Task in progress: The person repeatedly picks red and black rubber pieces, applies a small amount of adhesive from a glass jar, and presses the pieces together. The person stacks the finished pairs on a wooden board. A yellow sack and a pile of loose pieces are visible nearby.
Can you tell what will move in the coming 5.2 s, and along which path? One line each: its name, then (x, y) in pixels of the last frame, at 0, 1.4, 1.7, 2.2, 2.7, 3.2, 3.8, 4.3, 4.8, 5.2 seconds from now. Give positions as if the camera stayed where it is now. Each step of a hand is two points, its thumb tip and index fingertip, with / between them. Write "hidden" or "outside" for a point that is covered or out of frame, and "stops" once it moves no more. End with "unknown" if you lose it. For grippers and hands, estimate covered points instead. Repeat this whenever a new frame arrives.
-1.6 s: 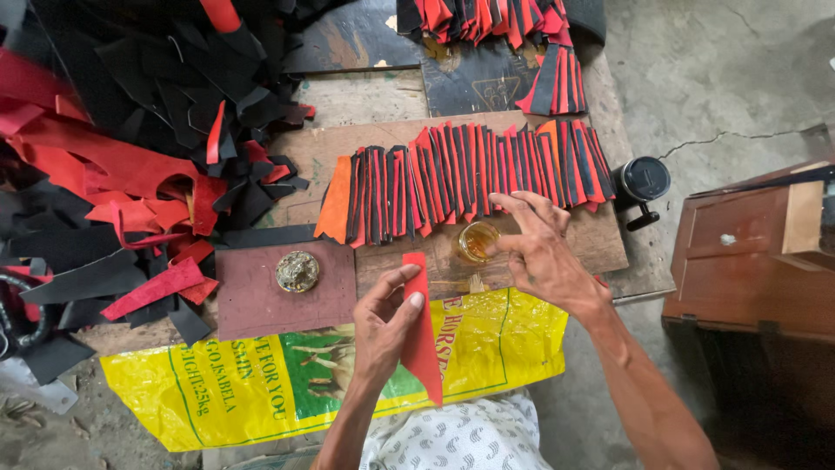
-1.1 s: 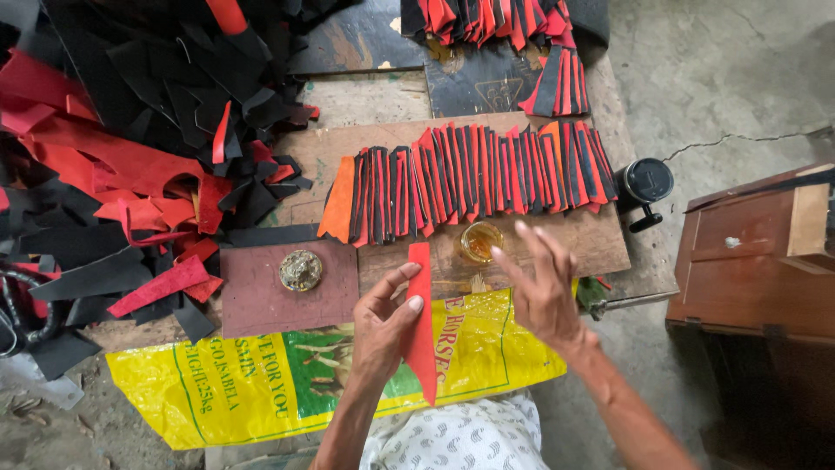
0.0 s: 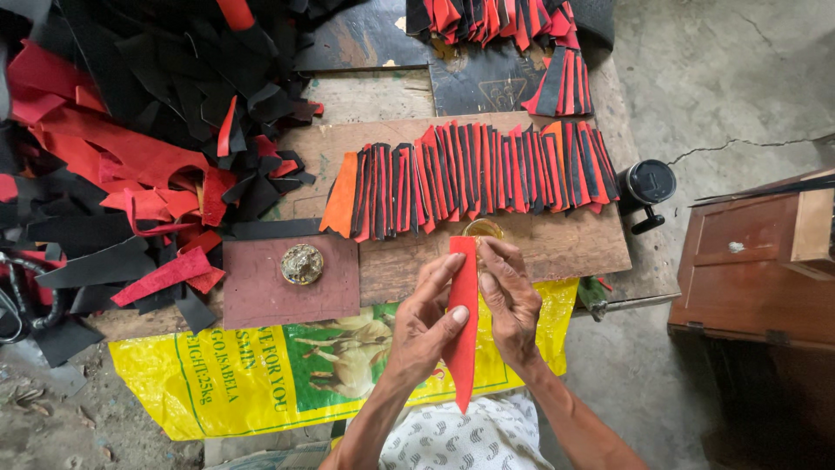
long red rubber strip: (462, 321) (435, 266) (428, 261) (416, 252) (405, 249) (414, 247) (428, 202) (562, 72) (564, 100) (554, 82)
left hand: (465, 311)/(460, 257) (445, 280)/(429, 229) (449, 287)/(418, 221) (453, 296)/(399, 215) (445, 290)/(382, 215) (451, 289)/(394, 213) (462, 235)/(393, 176) (548, 93)/(557, 60) (552, 119)/(556, 91) (547, 86)/(553, 69)
right hand: (487, 278)/(480, 249) (480, 315)/(467, 285) (478, 319)/(468, 289) (465, 331)/(467, 293) (482, 327)/(478, 294) (453, 328)/(459, 285) (487, 268)/(493, 247) (619, 137)/(637, 112) (606, 132)/(632, 93) (605, 143)/(625, 114)

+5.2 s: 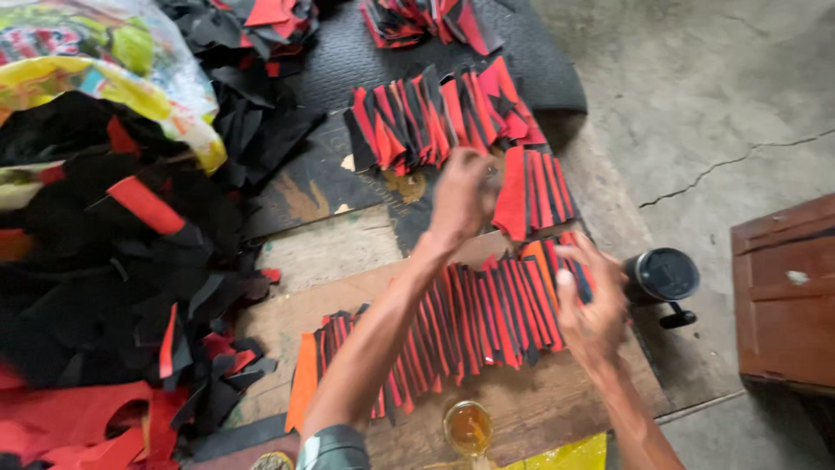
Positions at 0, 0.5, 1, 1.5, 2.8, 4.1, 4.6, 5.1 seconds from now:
black rubber strip: (359, 141) (346, 123) (312, 164) (361, 377) outside outside outside outside
left hand: (488, 185)/(489, 166) (364, 145)/(337, 147) (312, 178)/(290, 164) (354, 437)/(347, 400) outside outside outside outside
right hand: (565, 271)/(579, 236) (506, 359)/(498, 335) (500, 409)/(480, 397) (489, 448)/(455, 442) (498, 462)/(462, 451) outside outside outside

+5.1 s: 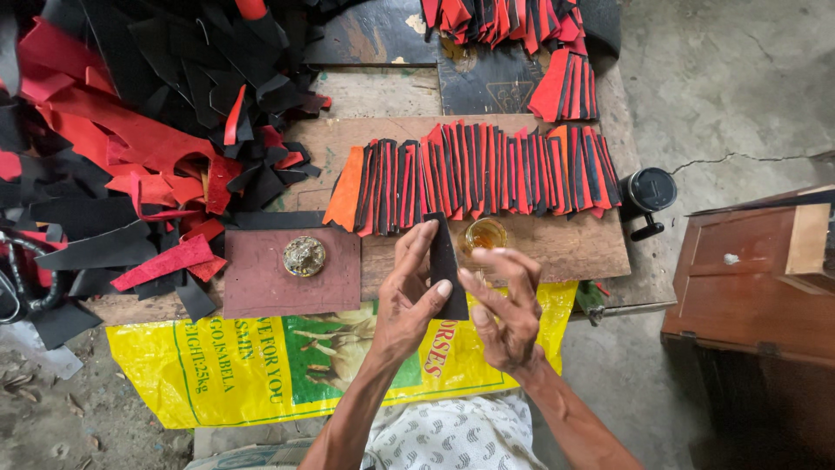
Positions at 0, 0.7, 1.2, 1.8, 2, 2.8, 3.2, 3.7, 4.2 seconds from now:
black rubber strip: (445, 268) (433, 257) (430, 254) (438, 260) (455, 276) (487, 198) (522, 90) (566, 97) (555, 85)
left hand: (449, 286)/(430, 225) (449, 284)/(415, 214) (446, 281)/(410, 211) (447, 295)/(422, 218) (456, 312)/(446, 229) (489, 234)/(463, 169) (512, 112)/(514, 76) (554, 116)/(560, 91) (468, 28)/(463, 24)
right hand: (479, 307)/(466, 278) (473, 310)/(459, 277) (467, 315)/(459, 285) (489, 309)/(468, 273) (483, 276)/(466, 233) (525, 272)/(505, 239) (601, 201)/(585, 178) (584, 204)/(576, 184) (583, 213)/(577, 193)

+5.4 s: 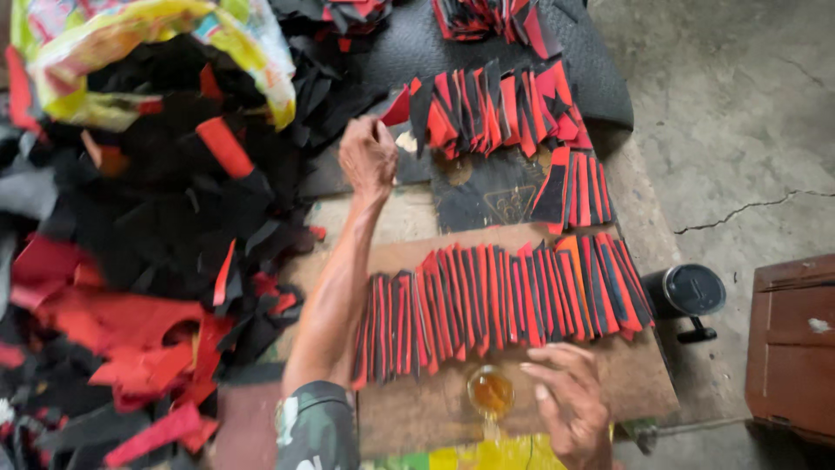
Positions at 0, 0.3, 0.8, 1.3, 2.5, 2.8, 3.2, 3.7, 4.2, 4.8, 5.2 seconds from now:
red triangular rubber piece: (395, 108) (304, 213) outside outside outside outside outside outside outside outside outside
left hand: (378, 118)/(380, 122) (271, 185)/(263, 180) (345, 462)/(336, 426) outside/(402, 448) outside outside outside outside outside/(382, 448) outside/(360, 434) outside/(346, 432)
right hand: (541, 386)/(528, 363) (517, 414)/(483, 386) (523, 425)/(489, 415) (529, 426)/(503, 413) outside/(446, 444) outside/(453, 441) outside/(450, 463) outside outside outside outside

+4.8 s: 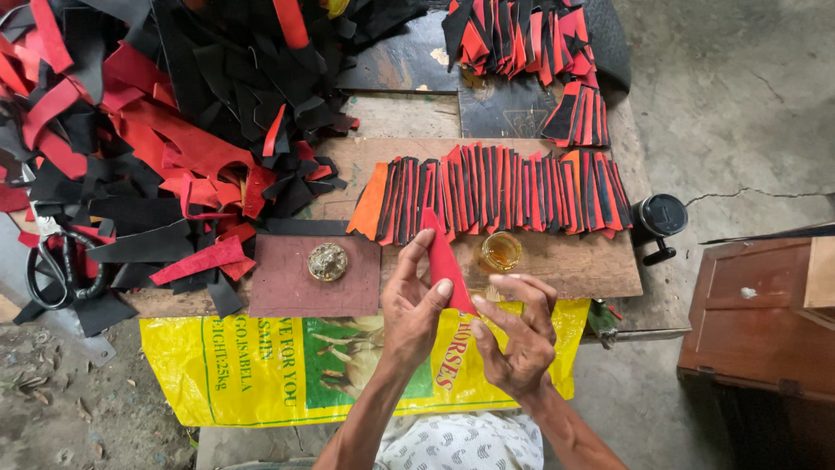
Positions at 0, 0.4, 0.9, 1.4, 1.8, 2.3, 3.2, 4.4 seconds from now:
red triangular rubber piece: (445, 265) (437, 262) (441, 263) (431, 257) (442, 279) (470, 290) (480, 200) (576, 122)
left hand: (449, 283)/(429, 233) (443, 276)/(418, 229) (448, 284)/(424, 236) (439, 274)/(412, 229) (435, 298)/(438, 242) (455, 307)/(466, 258) (474, 225)/(461, 182) (561, 141)/(568, 123)
right hand: (474, 318)/(478, 301) (472, 320)/(477, 304) (471, 315)/(476, 290) (472, 317)/(478, 298) (503, 310)/(493, 287) (498, 280)/(497, 229) (504, 292)/(500, 254) (564, 242)/(565, 220)

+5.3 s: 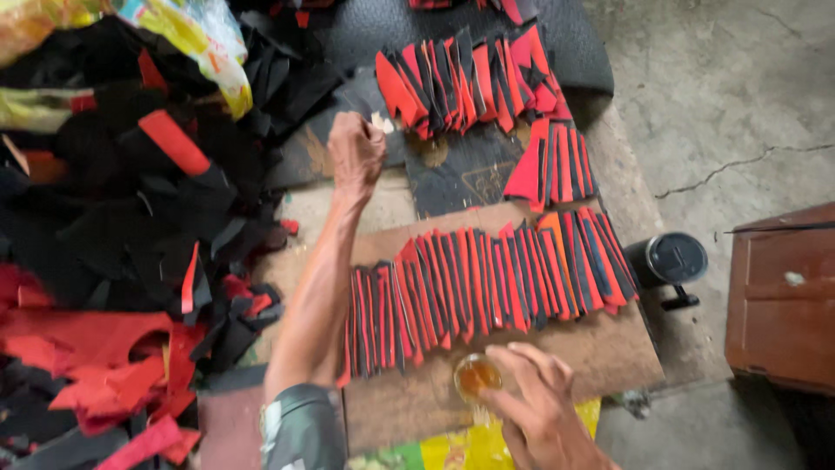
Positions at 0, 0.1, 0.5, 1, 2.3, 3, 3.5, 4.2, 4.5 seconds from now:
black triangular rubber piece: (359, 104) (350, 106) (339, 308) (418, 448) (406, 416) outside outside outside outside
left hand: (367, 123)/(364, 128) (365, 135)/(359, 141) (327, 363)/(328, 371) outside (403, 431)/(391, 390) outside/(422, 426) outside/(440, 438) outside/(438, 431) outside/(427, 419)
right hand: (514, 419)/(488, 397) (512, 416)/(487, 394) (504, 414)/(480, 395) (511, 421)/(466, 388) (497, 422)/(475, 409) (490, 460)/(482, 431) (472, 455)/(464, 410) outside/(463, 423) outside/(456, 448)

